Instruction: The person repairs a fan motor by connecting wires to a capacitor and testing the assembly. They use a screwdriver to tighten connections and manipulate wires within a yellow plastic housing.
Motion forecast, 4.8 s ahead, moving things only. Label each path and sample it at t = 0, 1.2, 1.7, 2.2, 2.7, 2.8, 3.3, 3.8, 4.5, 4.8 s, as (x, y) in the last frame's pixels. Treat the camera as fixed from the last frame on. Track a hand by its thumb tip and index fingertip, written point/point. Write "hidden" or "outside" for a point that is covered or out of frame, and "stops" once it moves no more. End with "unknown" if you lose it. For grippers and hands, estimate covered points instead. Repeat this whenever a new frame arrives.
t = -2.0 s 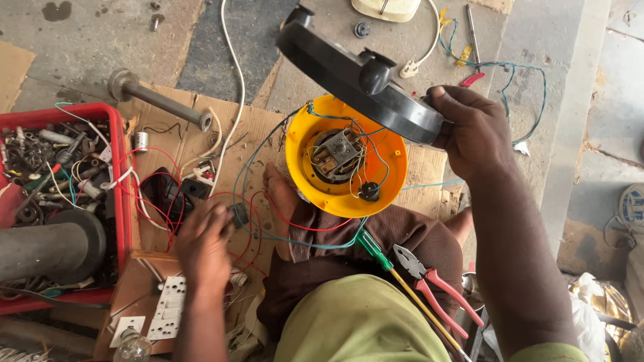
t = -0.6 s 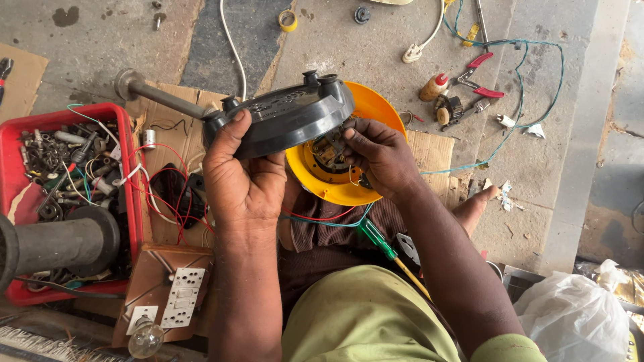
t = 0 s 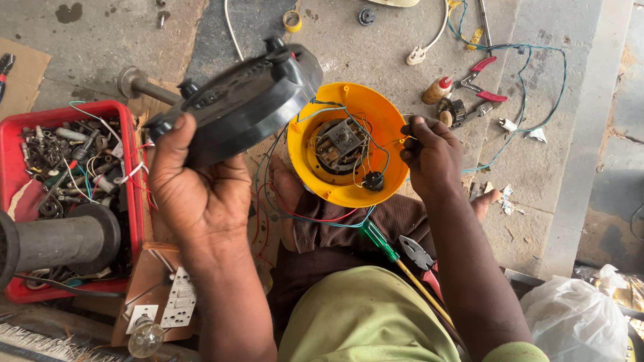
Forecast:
black round vented base cover: (236, 106) (187, 117) (196, 119) (186, 128) (179, 145) (177, 149) (175, 166) (208, 185) (241, 175) (241, 174)
short blue lead wire: (317, 112) (317, 112) (317, 112) (317, 112) (317, 112) (317, 112) (317, 112) (317, 112) (323, 132) (325, 140)
left hand: (179, 120)/(177, 110) (107, 153)/(119, 142) (109, 155)/(120, 143) (102, 162)/(122, 154) (104, 183)/(116, 173) (103, 179)/(114, 176) (119, 201)/(124, 189) (155, 235)/(161, 211) (180, 230)/(186, 195) (195, 230)/(196, 191)
right hand: (418, 119)/(411, 119) (384, 188)/(384, 174) (371, 207)/(369, 195) (398, 187)/(392, 179) (372, 175)/(371, 167) (372, 174)/(372, 168) (376, 179)/(362, 169) (357, 228)/(351, 219) (322, 178)/(303, 174) (321, 175)/(310, 170)

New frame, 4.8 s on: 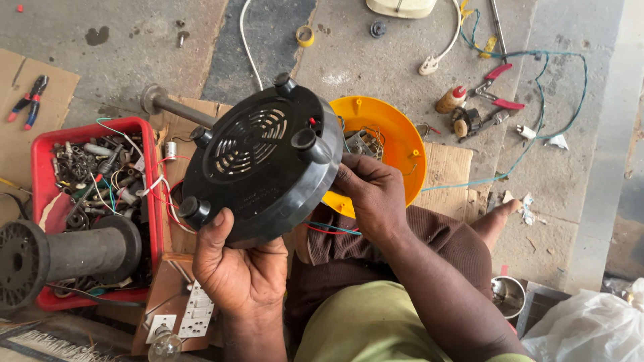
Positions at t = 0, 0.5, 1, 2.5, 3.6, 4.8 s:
black round vented base cover: (262, 163) (243, 181) (235, 187) (268, 178) (276, 173) (278, 165)
short blue lead wire: (323, 128) (333, 137) (330, 140) (344, 134) hidden hidden
left hand: (220, 213)/(221, 178) (199, 225)/(202, 202) (189, 236)/(194, 215) (220, 230)/(224, 210) (219, 216)/(223, 199) (223, 202)/(224, 185)
right hand: (337, 166)/(328, 161) (299, 178)/(294, 174) (290, 187)/(284, 188) (314, 181)/(313, 176) (348, 177)/(340, 179) (335, 196)/(328, 190)

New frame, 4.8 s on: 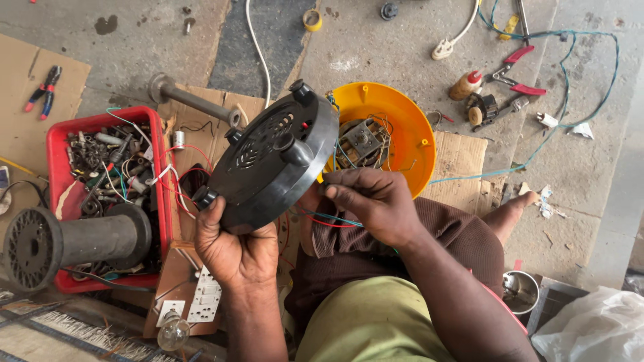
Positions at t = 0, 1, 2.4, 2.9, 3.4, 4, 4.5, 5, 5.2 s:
black round vented base cover: (274, 161) (277, 157) (158, 141) (109, 156) (399, 163) outside (576, 249) (549, 237) (547, 240)
short blue lead wire: hidden hidden (363, 130) (360, 145) stops
left hand: (217, 200)/(218, 182) (220, 203)/(221, 176) (119, 221)/(122, 183) (80, 256)/(66, 210) (408, 212)/(412, 179) (432, 240)/(431, 226) (314, 242)/(311, 232) (357, 205)/(353, 193) (351, 205)/(348, 208)
right hand: (335, 193)/(328, 187) (355, 151)/(348, 169) (355, 171)/(378, 190) (465, 240)/(448, 229) (484, 298)/(481, 218) (532, 295)/(534, 284) (575, 288)/(577, 282) (543, 281)/(535, 272) (533, 284)/(522, 277)

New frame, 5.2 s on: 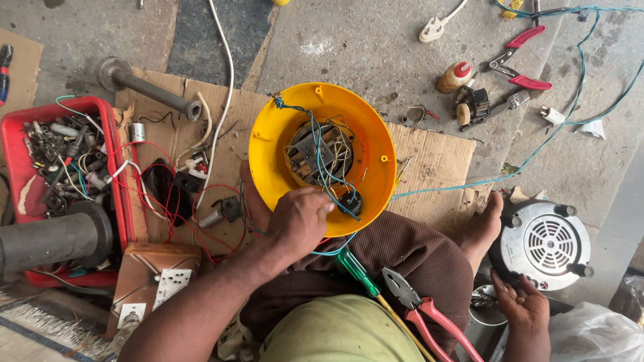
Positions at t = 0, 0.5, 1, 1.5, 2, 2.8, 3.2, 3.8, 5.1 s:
black round vented base cover: (543, 244) (541, 240) (536, 233) stops
yellow-handled screwdriver: (399, 176) (399, 176) (399, 176) hidden hidden hidden (497, 174) (374, 193) (324, 165)
short blue lead wire: (322, 164) (322, 164) (322, 164) (322, 164) (313, 162) (283, 135) stops
left hand: (331, 204)/(327, 206) (336, 199)/(331, 203) (338, 204)/(334, 204) (346, 202)/(337, 200) (344, 198)/(336, 190) (348, 224)/(333, 212) (346, 223)/(336, 210) (339, 214)/(331, 212) (335, 210)/(332, 202)
right hand: (523, 271)/(514, 262) (518, 265)/(503, 269) (536, 273)/(527, 271) (567, 257)/(565, 247) (406, 212)/(412, 187) (410, 172)/(418, 159) (507, 198)/(507, 181) (395, 215)/(403, 187) (333, 183)/(339, 176)

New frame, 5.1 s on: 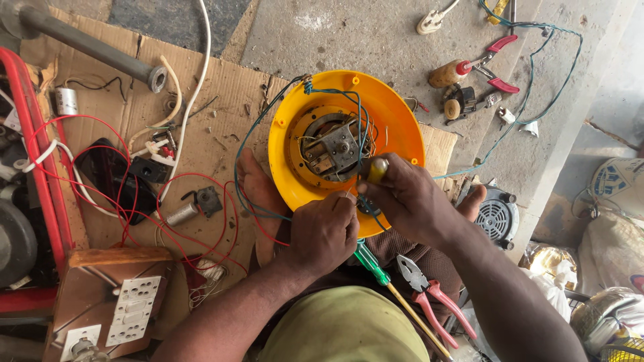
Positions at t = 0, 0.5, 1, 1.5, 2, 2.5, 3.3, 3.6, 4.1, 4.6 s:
yellow-handled screwdriver: (375, 173) (394, 186) (385, 209) (408, 194) (391, 205) (412, 197) (406, 182) (415, 168) (409, 171) (397, 199)
short blue lead wire: (360, 141) (360, 141) (372, 156) (381, 156) (375, 152) (377, 152) (375, 144) (375, 144) (375, 144) (369, 151)
left hand: (352, 213)/(351, 205) (346, 206)/(354, 194) (350, 204)/(356, 192) (357, 223)/(358, 215) (352, 230)/(359, 224) (355, 227)/(357, 221) (353, 216)/(355, 206) (354, 209)/(353, 203) (351, 215)/(347, 211) (347, 206)/(351, 198)
right hand: (365, 188)/(369, 180) (376, 185)/(388, 180) (373, 212)/(380, 195) (394, 202)/(397, 183) (376, 211)/(382, 197) (396, 207)/(405, 189) (380, 182)/(398, 176) (395, 169)/(404, 166) (388, 171)/(401, 172) (376, 204)/(380, 194)

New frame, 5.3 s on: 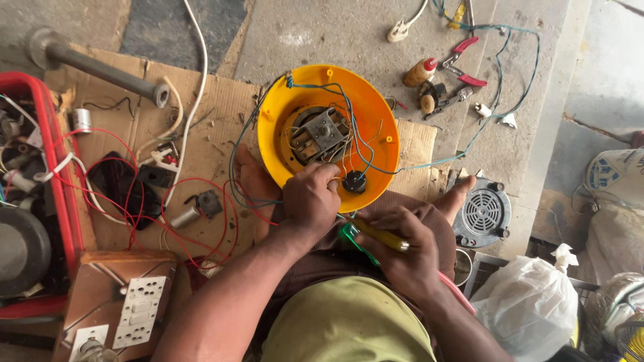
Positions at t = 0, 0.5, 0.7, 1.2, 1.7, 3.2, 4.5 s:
yellow-handled screwdriver: (374, 233) (419, 200) (396, 176) (382, 162) (381, 149) (433, 136) (400, 165)
left hand: (337, 180)/(337, 170) (336, 191)/(337, 189) (334, 184)/(333, 183) (340, 189)/(331, 185) (337, 189)/(328, 184) (340, 187)/(327, 188) (336, 192)/(328, 194)
right hand: (360, 238)/(374, 228) (402, 198)/(413, 187) (379, 178)/(389, 167) (367, 165)/(382, 155) (363, 157)/(375, 147) (414, 130)/(417, 128) (385, 171)/(395, 165)

